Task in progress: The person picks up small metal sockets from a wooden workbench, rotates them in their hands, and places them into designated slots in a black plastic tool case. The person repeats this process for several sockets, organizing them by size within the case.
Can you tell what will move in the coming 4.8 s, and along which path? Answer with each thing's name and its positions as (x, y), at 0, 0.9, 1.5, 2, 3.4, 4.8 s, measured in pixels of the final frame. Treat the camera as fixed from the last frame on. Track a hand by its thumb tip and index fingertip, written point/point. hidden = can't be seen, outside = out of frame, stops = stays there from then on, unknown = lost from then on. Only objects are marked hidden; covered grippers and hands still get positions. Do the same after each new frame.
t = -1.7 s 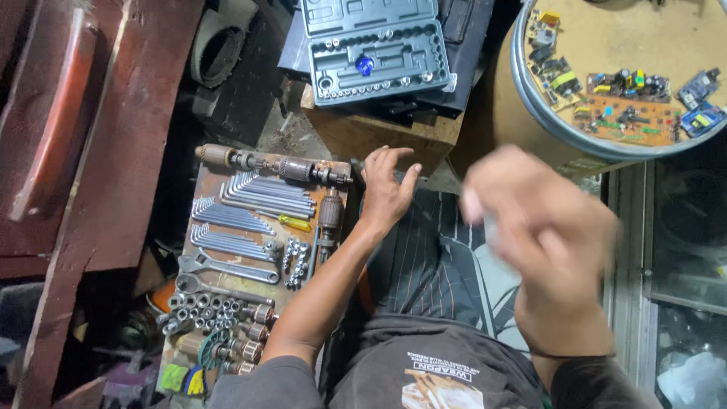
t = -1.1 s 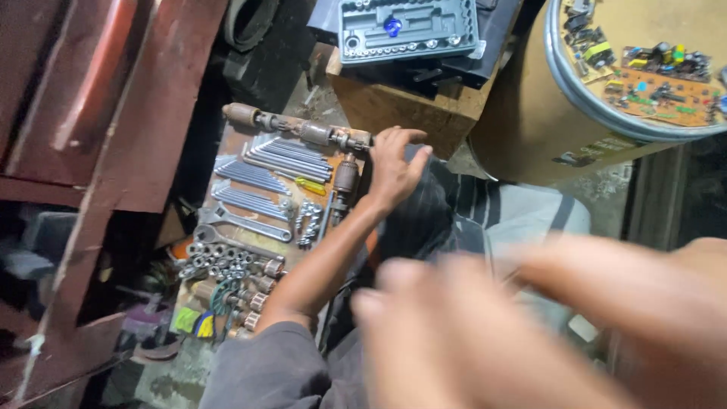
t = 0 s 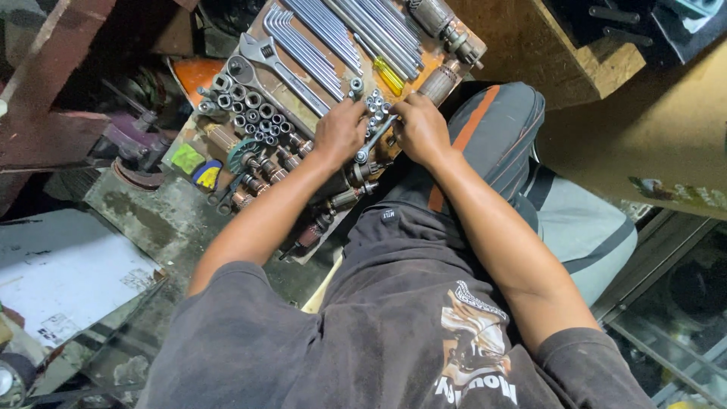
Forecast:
short chrome socket: hidden hidden hidden (433, 120) (717, 276) (675, 268)
left hand: (365, 122)/(364, 117) (371, 121)/(369, 121) (370, 121)/(369, 121) (421, 125)/(421, 116) (719, 298)/outside (678, 283)/(685, 277)
right hand: (395, 125)/(394, 116) (379, 121)/(377, 114) (383, 124)/(378, 113) (433, 136)/(440, 111) (703, 280)/(711, 259) (678, 273)/(667, 255)

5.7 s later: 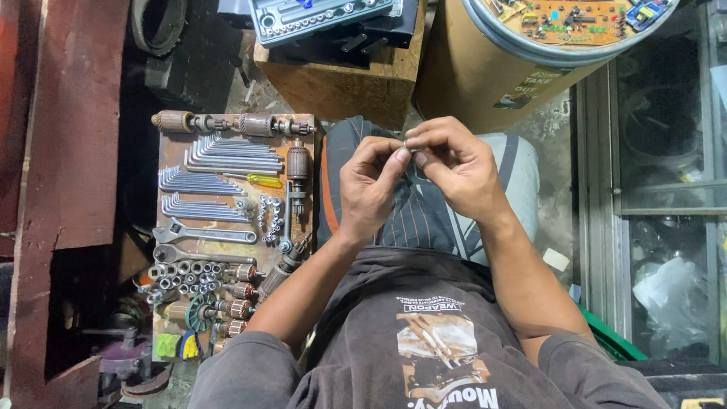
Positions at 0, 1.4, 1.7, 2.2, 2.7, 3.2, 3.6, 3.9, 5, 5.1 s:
short chrome socket: (409, 148) (407, 151) (399, 141) (402, 148) (399, 148) (400, 137) (404, 84) (386, 35) outside outside
left hand: (408, 154)/(411, 149) (400, 150)/(387, 124) (397, 147)/(383, 121) (393, 145)/(405, 144) (400, 155)/(402, 138) (385, 139)/(389, 126) (365, 106)/(370, 102) (362, 64)/(358, 44) (355, 1)/outside outside
right hand: (415, 154)/(412, 142) (405, 161)/(412, 152) (406, 157)/(407, 145) (415, 160)/(404, 149) (415, 159)/(405, 148) (397, 149)/(401, 124) (405, 92)/(407, 71) (391, 39)/(388, 18) outside outside

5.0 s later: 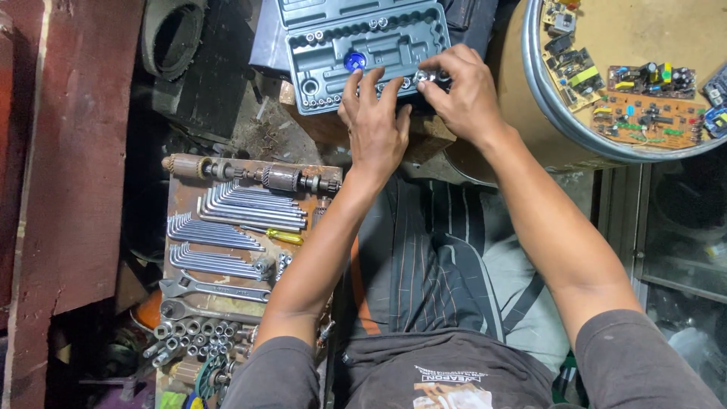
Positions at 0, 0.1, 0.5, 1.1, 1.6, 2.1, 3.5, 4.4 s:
short chrome socket: (424, 76) (428, 75) (428, 78) (411, 95) (411, 95) (411, 95) (411, 95) hidden
left hand: (404, 108)/(400, 80) (405, 103)/(401, 78) (406, 103)/(400, 81) (402, 154)/(395, 133) (335, 267)/(337, 255) (265, 307)/(266, 300) (289, 290)/(282, 276) (280, 307)/(268, 289)
right hand: (424, 83)/(424, 69) (421, 82)/(421, 67) (422, 84)/(421, 71) (415, 136)/(415, 118) (338, 261)/(332, 246) (298, 286)/(295, 279) (286, 276)/(293, 267) (280, 295)/(282, 284)

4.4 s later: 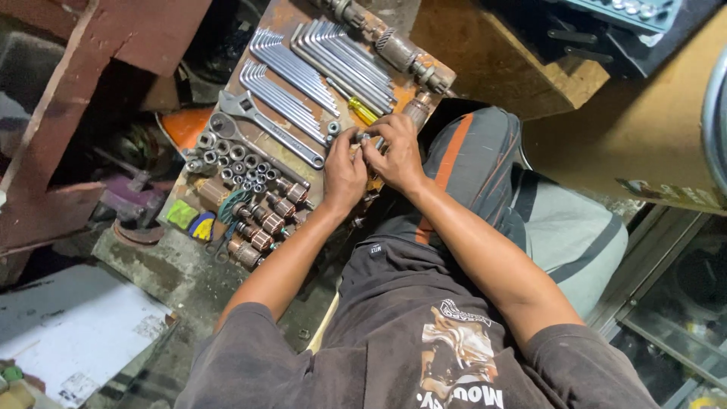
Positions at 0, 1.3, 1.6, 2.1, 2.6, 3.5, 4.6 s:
small chrome socket: (362, 137) (538, 220) (602, 246) (624, 261) (623, 261) (614, 256) (640, 112)
left hand: (358, 152)/(358, 127) (519, 201)/(518, 205) (583, 237)/(578, 226) (620, 240)/(604, 243) (625, 278)/(647, 256) (609, 268)/(612, 243) (633, 92)/(629, 100)
right hand: (363, 142)/(368, 134) (529, 234)/(551, 213) (591, 258)/(603, 241) (637, 278)/(646, 262) (638, 262)/(625, 251) (640, 264)/(612, 260) (640, 125)/(660, 102)

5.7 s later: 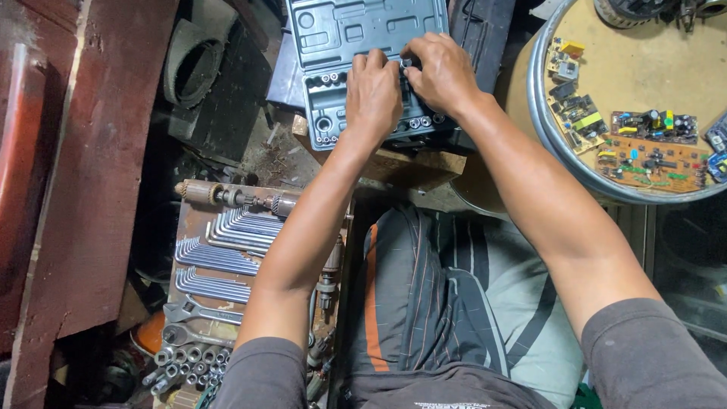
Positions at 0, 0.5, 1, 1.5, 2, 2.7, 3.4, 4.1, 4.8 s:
small chrome socket: (407, 64) (413, 61) (419, 61) (423, 63) hidden hidden hidden hidden hidden
left hand: (389, 79)/(392, 77) (392, 79)/(391, 78) (396, 82)/(393, 78) (401, 87)/(398, 73) (400, 89)/(395, 72) (381, 226)/(380, 210) (297, 311)/(295, 304) (302, 295)/(299, 295) (295, 307)/(291, 303)
right hand: (412, 68)/(410, 55) (417, 63)/(416, 50) (423, 63)/(421, 51) (429, 66)/(424, 54) (432, 72)/(422, 58) (384, 216)/(382, 206) (332, 309)/(330, 304) (313, 315)/(307, 309) (302, 291)/(301, 293)

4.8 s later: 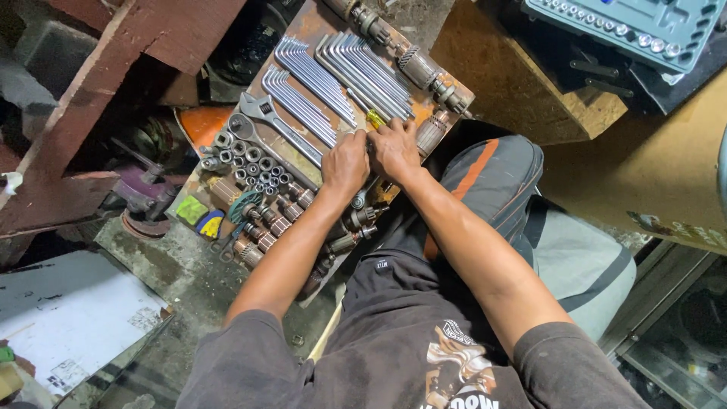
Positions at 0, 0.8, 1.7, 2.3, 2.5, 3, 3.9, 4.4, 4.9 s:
small chrome socket: hidden (421, 156) (684, 318) (680, 312) (679, 310) (660, 310) (656, 299) (663, 304) (647, 297)
left hand: (363, 151)/(362, 144) (414, 164)/(418, 149) (666, 327)/(692, 298) (672, 322)/(697, 296) (664, 322)/(686, 295) (657, 317)/(687, 310) (639, 288)/(633, 282) (661, 318)/(697, 321) (656, 319)/(677, 300)
right hand: (378, 140)/(373, 142) (426, 164)/(424, 146) (695, 333)/(690, 314) (673, 323)/(685, 302) (680, 324)/(686, 302) (678, 299)/(667, 290) (648, 309)/(666, 295) (664, 299)/(647, 277) (665, 293)/(646, 295)

